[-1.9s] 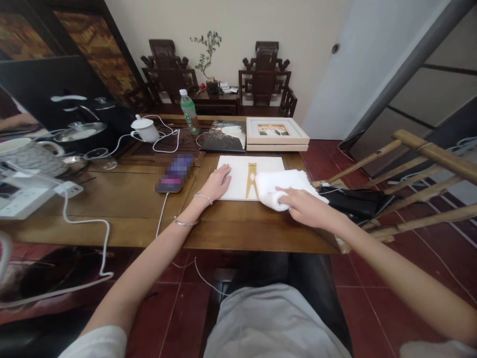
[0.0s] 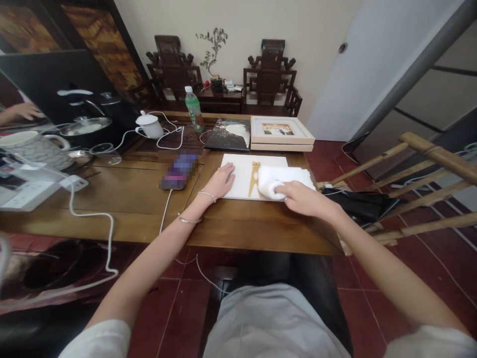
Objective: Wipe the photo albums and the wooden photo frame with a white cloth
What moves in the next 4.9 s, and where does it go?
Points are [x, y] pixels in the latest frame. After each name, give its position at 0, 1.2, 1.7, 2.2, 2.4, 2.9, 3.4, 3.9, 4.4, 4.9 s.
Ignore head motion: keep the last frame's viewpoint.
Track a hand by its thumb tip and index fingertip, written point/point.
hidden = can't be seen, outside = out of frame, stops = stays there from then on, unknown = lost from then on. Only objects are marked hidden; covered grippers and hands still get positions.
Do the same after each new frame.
white cloth: [282, 181] [263, 162] [263, 188] [258, 163] [242, 173] [259, 163] [235, 153] [277, 159] [285, 175] [287, 179]
left hand: [233, 175]/[238, 169] [231, 175]/[238, 167] [231, 175]/[237, 168] [228, 163]/[233, 159] [212, 153]/[223, 149] [231, 172]/[238, 170] stops
right hand: [289, 197]/[275, 199] [259, 182]/[244, 178] [260, 209]/[241, 206] [249, 180]/[235, 176] [238, 196]/[224, 195] [250, 174]/[241, 175] [236, 153]/[231, 158] [283, 167]/[272, 170] [291, 198]/[275, 195] [289, 205]/[271, 202]

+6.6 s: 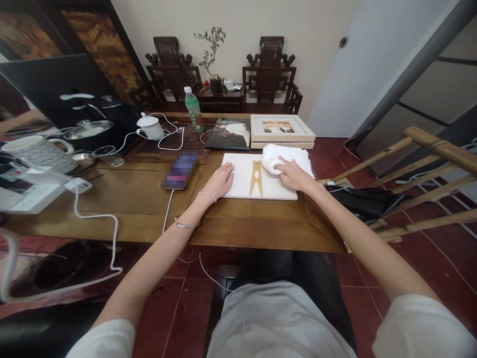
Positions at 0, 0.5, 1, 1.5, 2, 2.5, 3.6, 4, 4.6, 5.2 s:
white cloth: [286, 160] [293, 191] [283, 156] [286, 179] [279, 152] [289, 188] [280, 179] [279, 172] [269, 184] [265, 161]
right hand: [285, 176]/[271, 170] [303, 217]/[283, 217] [280, 169]/[267, 166] [293, 200]/[278, 202] [284, 165]/[272, 165] [303, 205]/[287, 209] [299, 190]/[287, 193] [291, 184]/[277, 184] [266, 205]/[246, 200] [258, 176]/[243, 173]

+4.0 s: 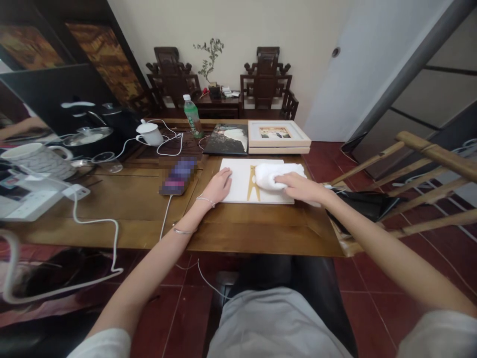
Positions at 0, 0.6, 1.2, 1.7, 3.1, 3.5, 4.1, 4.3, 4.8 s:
white cloth: [276, 176] [267, 188] [262, 165] [261, 195] [248, 169] [249, 191] [229, 158] [242, 157] [286, 184]
left hand: [230, 179]/[234, 173] [230, 179]/[234, 171] [231, 179]/[234, 172] [231, 179]/[234, 169] [221, 163]/[227, 162] [222, 163]/[228, 161] [232, 179]/[236, 172] stops
right hand: [288, 188]/[275, 188] [264, 210]/[244, 205] [256, 181]/[241, 178] [258, 217]/[239, 213] [240, 187]/[227, 183] [245, 210]/[234, 213] [227, 162]/[219, 164] [242, 157]/[235, 161] [286, 204]/[270, 202]

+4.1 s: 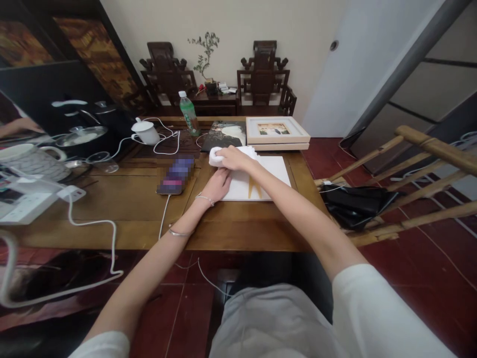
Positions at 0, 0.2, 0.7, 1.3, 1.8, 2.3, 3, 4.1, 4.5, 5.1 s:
white cloth: [228, 155] [240, 154] [286, 180] [282, 162] [287, 183] [285, 175] [275, 154] [267, 172] [263, 180] [261, 189]
right hand: [226, 160]/[218, 162] [241, 154]/[234, 159] [287, 201]/[270, 199] [276, 177]/[264, 172] [294, 205]/[274, 205] [289, 195]/[269, 197] [282, 164]/[269, 165] [267, 191]/[248, 187] [264, 199]/[243, 196] [258, 211]/[238, 207]

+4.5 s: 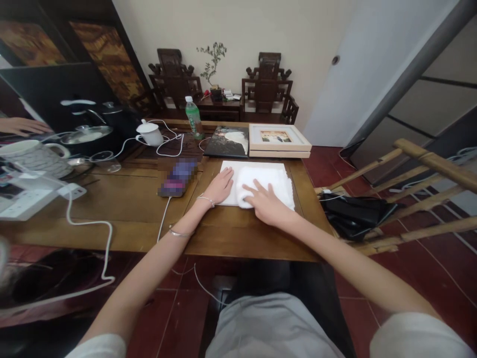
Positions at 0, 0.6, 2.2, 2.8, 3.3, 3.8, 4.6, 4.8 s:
white cloth: [264, 186] [261, 195] [249, 172] [258, 165] [248, 159] [288, 191] [274, 162] [282, 178]
left hand: [232, 181]/[235, 172] [231, 180]/[235, 172] [223, 167]/[228, 162] [232, 180]/[238, 173] stops
right hand: [263, 205]/[243, 202] [258, 217]/[237, 213] [239, 189]/[228, 187] [249, 173]/[240, 173] [247, 158]/[241, 161] [295, 209]/[281, 210] [284, 169]/[276, 171] [296, 193]/[287, 197]

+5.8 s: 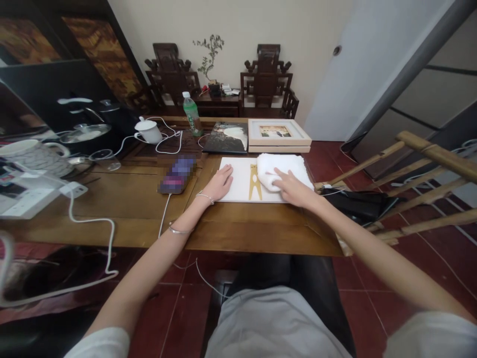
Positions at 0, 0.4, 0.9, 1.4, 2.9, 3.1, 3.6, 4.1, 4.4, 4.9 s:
white cloth: [283, 171] [283, 194] [266, 164] [263, 194] [244, 180] [251, 177] [242, 155] [284, 165] [261, 170] [261, 162]
white photo album with yellow clothespin picture: [253, 180] [253, 180] [253, 180] [253, 180] [253, 180] [253, 180] [253, 180] [255, 180] [256, 176] [242, 159]
left hand: [232, 178]/[236, 170] [232, 178]/[236, 170] [232, 177]/[235, 170] [232, 177]/[236, 170] [218, 157]/[224, 153] [234, 171]/[235, 164] [230, 178]/[230, 171] [228, 170]/[225, 162] [208, 152]/[217, 154] [207, 152]/[219, 151]
right hand: [286, 192]/[270, 188] [300, 214]/[284, 218] [260, 180]/[245, 175] [263, 217]/[241, 214] [239, 199]/[228, 203] [257, 189]/[246, 192] [243, 153]/[237, 158] [293, 179]/[281, 180] [272, 194]/[257, 189] [261, 185]/[255, 186]

